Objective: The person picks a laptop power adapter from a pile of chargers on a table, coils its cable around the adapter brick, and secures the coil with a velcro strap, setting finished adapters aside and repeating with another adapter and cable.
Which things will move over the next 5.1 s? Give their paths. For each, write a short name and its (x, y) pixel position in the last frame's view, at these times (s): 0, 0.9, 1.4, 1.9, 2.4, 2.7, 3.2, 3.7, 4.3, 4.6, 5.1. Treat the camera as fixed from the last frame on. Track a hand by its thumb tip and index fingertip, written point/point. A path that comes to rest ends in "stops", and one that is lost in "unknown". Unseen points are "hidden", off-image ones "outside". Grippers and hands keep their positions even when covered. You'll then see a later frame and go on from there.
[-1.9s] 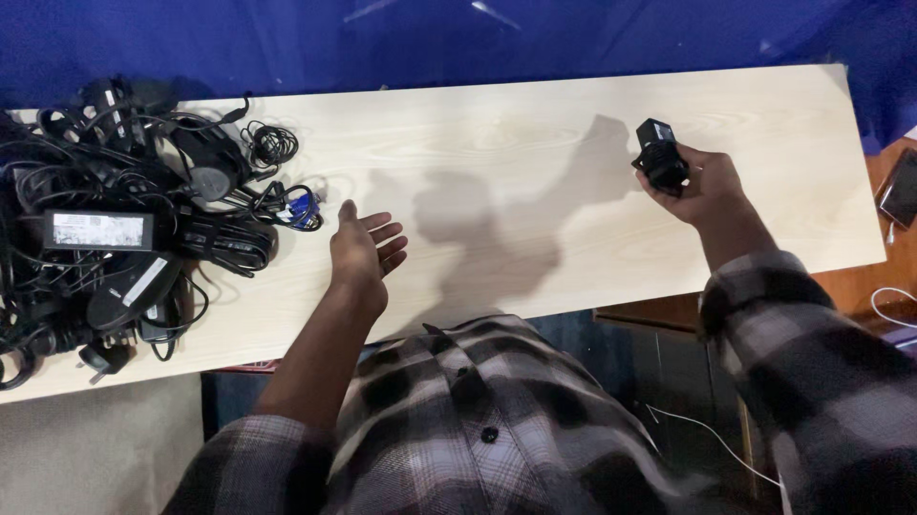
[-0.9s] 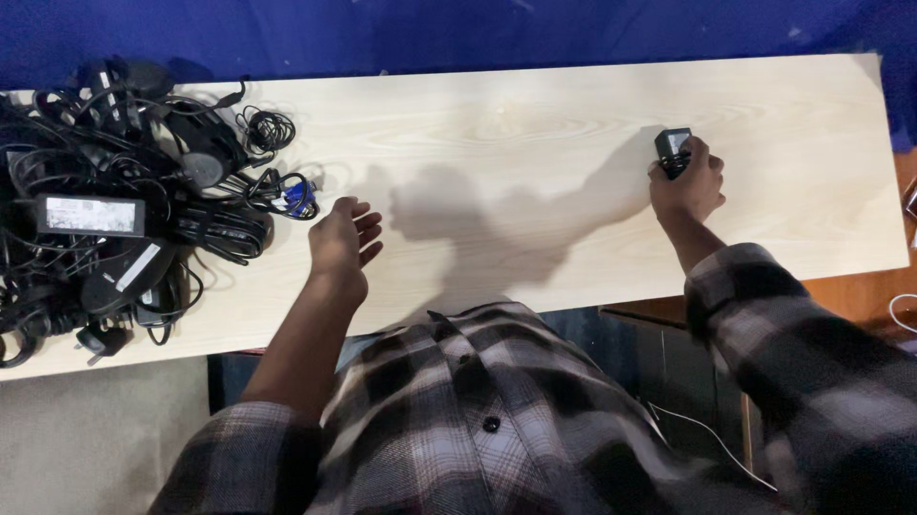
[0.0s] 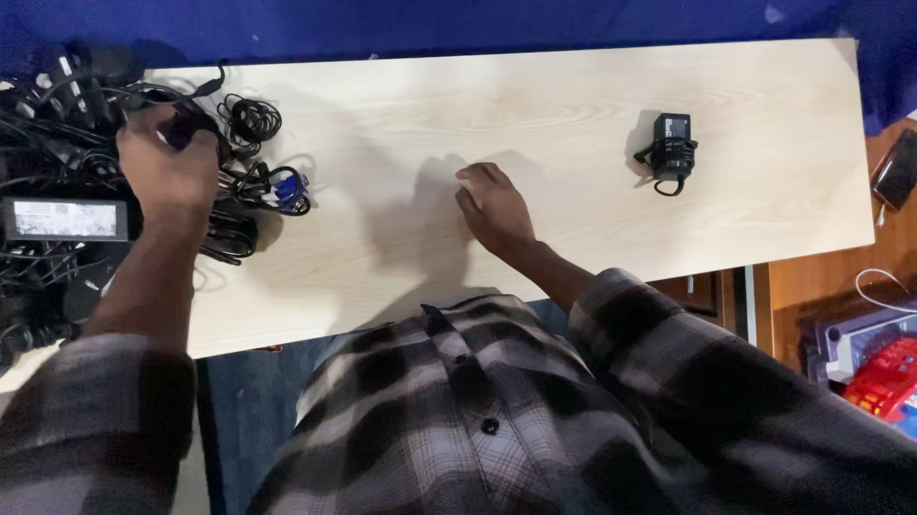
black laptop adapter with cable and velcro strap: (181, 132) (211, 130) (165, 109) (295, 91) (294, 73) (291, 73) (322, 44) (218, 42) (310, 82) (325, 90) (283, 64)
left hand: (202, 137)/(168, 111) (214, 121)/(174, 133) (124, 74)/(167, 103) (233, 86)/(284, 75) (303, 93)/(304, 41) (237, 27)/(292, 31) outside outside outside/(280, 15) outside/(275, 16) outside
right hand: (462, 192)/(458, 174) (474, 215)/(476, 192) (476, 209)/(476, 191) (413, 98)/(388, 90) (349, 92)/(342, 63) (338, 110)/(345, 67) (374, 37)/(378, 40) (456, 90)/(439, 105) (333, 108)/(350, 89) (307, 130)/(314, 106) (362, 66)/(358, 76)

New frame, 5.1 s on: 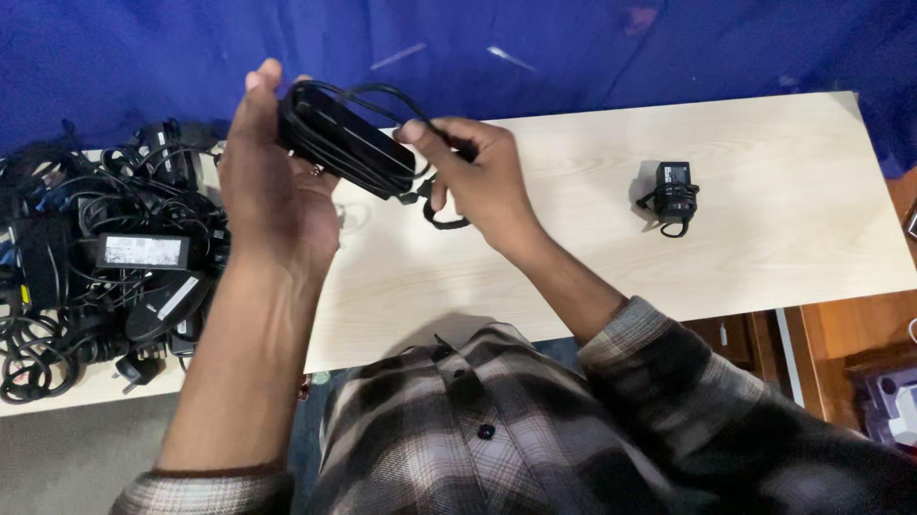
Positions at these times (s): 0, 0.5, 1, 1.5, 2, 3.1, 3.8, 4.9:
black laptop adapter with cable and velcro strap: (350, 139) (234, 150) (374, 152) (201, 121) (199, 184) (371, 142) (451, 201) (403, 156)
left hand: (249, 86)/(279, 73) (106, 99)/(144, 84) (326, 47)/(364, 56) (96, 62)/(131, 72) (130, 97)/(159, 116) (316, 105)/(326, 168) (424, 145)/(422, 182) (354, 124)/(366, 167)
right hand: (410, 136)/(406, 143) (584, 142)/(591, 157) (402, 139)/(382, 149) (513, 123)/(509, 133) (548, 158)/(546, 161) (391, 201)/(401, 219) (442, 154)/(431, 164) (396, 182)/(401, 224)

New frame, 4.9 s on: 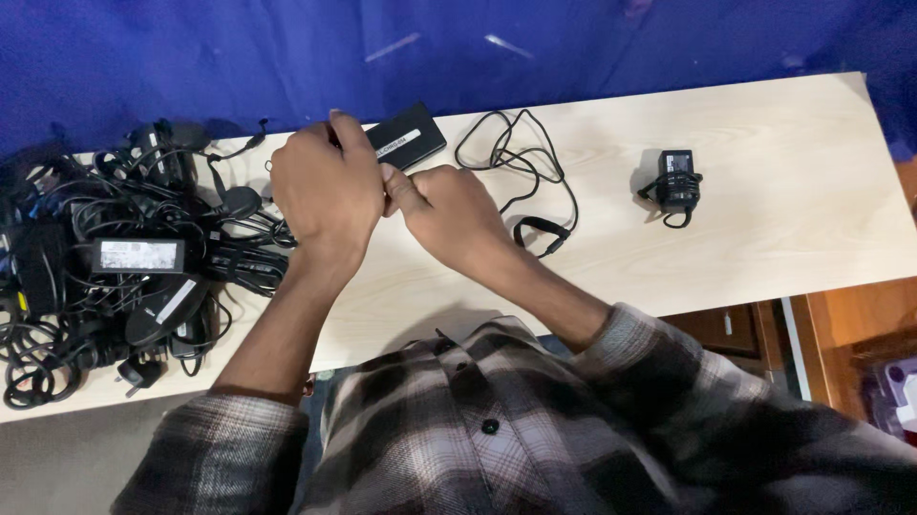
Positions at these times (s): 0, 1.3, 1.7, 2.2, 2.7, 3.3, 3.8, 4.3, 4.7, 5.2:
black laptop adapter with cable and velcro strap: (390, 146) (425, 162) (393, 140) (402, 132) (363, 138) (431, 203) (389, 167) (389, 164) (366, 152) (396, 204)
left hand: (338, 115)/(353, 158) (391, 120)/(402, 141) (339, 118)/(367, 132) (354, 105)/(375, 132) (322, 105)/(319, 140) (421, 150)/(405, 197) (351, 141)/(355, 131) (345, 129)/(365, 166) (331, 117)/(328, 147) (376, 158)/(376, 186)
right hand: (382, 173)/(391, 215) (429, 150)/(423, 148) (395, 172)/(390, 178) (398, 166)/(401, 184) (383, 201)/(393, 198) (416, 159)/(411, 145) (412, 208)/(420, 208) (382, 203)/(398, 223) (388, 209)/(405, 207) (399, 209)/(408, 178)

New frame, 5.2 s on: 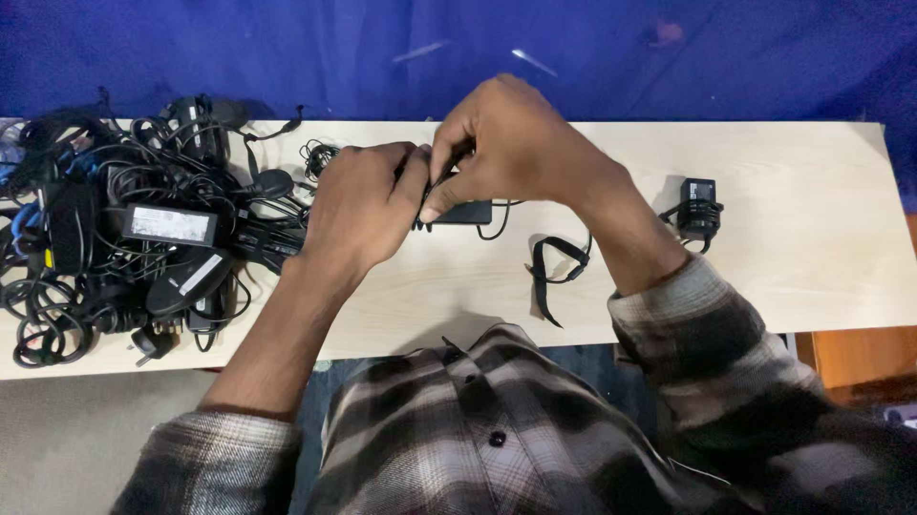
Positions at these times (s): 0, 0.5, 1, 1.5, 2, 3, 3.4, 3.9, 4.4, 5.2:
black laptop adapter with cable and velcro strap: (437, 203) (487, 206) (434, 148) (428, 139) (440, 155) (429, 146) (434, 150) (423, 155) (503, 206) (439, 140)
left hand: (424, 156)/(417, 184) (495, 160)/(471, 171) (399, 117)/(416, 126) (398, 102)/(396, 133) (419, 113)/(407, 135) (400, 109)/(413, 121) (413, 105)/(408, 136) (416, 120)/(396, 146) (524, 183)/(499, 182) (406, 103)/(415, 138)
right hand: (440, 209)/(452, 179) (482, 129)/(486, 138) (440, 190)/(437, 201) (423, 176)/(457, 214) (444, 142)/(444, 139) (449, 179)/(446, 190) (431, 180)/(440, 210) (454, 168)/(456, 173) (507, 148)/(504, 147) (451, 166)/(463, 220)

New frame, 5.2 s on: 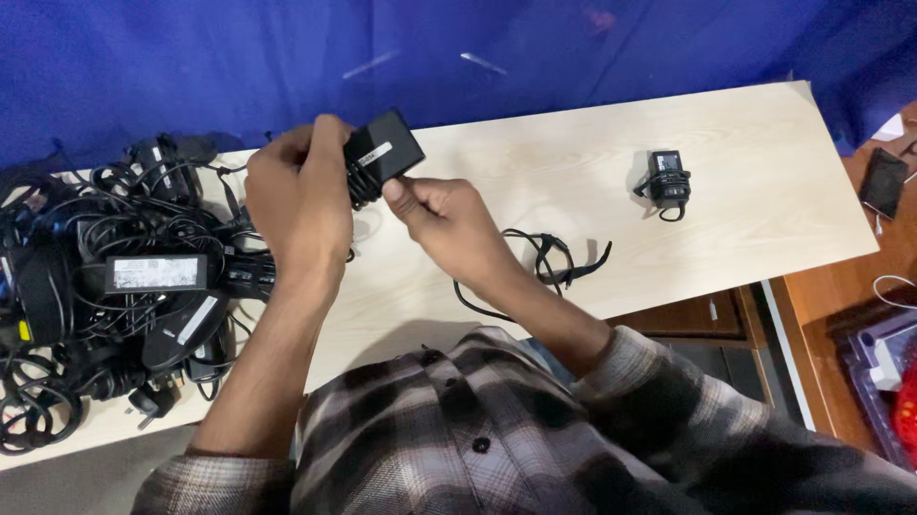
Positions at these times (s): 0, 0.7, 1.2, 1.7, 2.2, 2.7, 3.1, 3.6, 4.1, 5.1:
black laptop adapter with cable and velcro strap: (370, 157) (368, 159) (408, 205) (355, 165) (357, 164) (356, 143) (387, 176) (377, 139) (369, 149) (416, 172)
left hand: (328, 124)/(346, 158) (350, 115)/(335, 145) (402, 136)/(396, 198) (323, 128)/(350, 128) (332, 122)/(348, 139) (337, 96)/(325, 100) (378, 119)/(363, 156) (351, 99)/(364, 93) (335, 110)/(352, 130) (404, 125)/(410, 140)
right hand: (384, 182)/(407, 233) (391, 182)/(394, 174) (418, 151)/(422, 137) (406, 183)/(408, 201) (369, 185)/(396, 229) (398, 172)/(401, 180) (392, 146)/(396, 130) (413, 127)/(395, 124) (392, 153)/(403, 195) (423, 130)/(425, 120)

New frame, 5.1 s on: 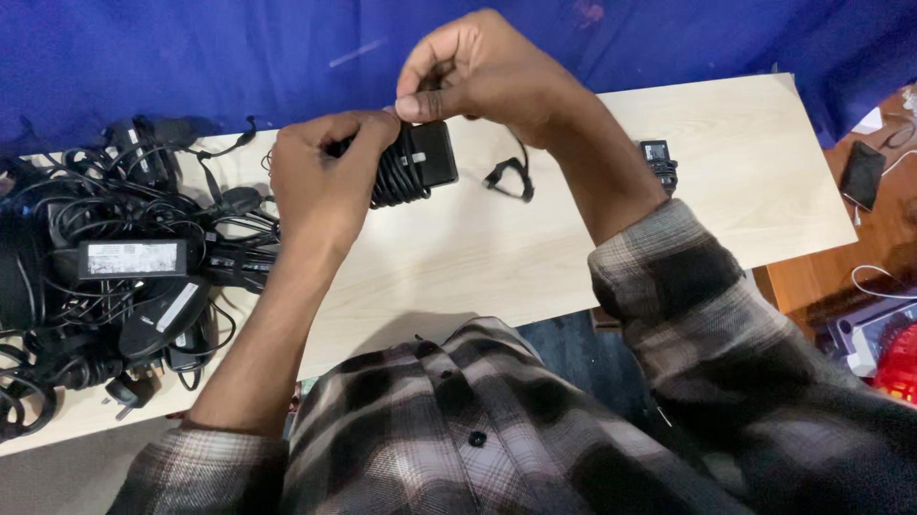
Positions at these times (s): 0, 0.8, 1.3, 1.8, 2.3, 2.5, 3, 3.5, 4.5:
black laptop adapter with cable and velcro strap: (403, 162) (354, 131) (338, 119) (390, 144) (418, 149) (388, 152) (389, 138) (403, 152) (363, 142)
left hand: (390, 112)/(396, 129) (317, 95)/(343, 105) (315, 74)/(318, 90) (401, 117)/(376, 116) (381, 110)/(420, 138) (345, 104)/(396, 148) (348, 95)/(399, 131) (383, 119)/(393, 118) (363, 124)/(338, 106)
right hand: (408, 117)/(410, 107) (376, 126)/(380, 158) (366, 166)/(395, 182) (422, 118)/(418, 105) (435, 85)/(425, 92) (469, 43)/(430, 112) (454, 84)/(436, 129) (437, 105)/(453, 138) (398, 104)/(403, 107)

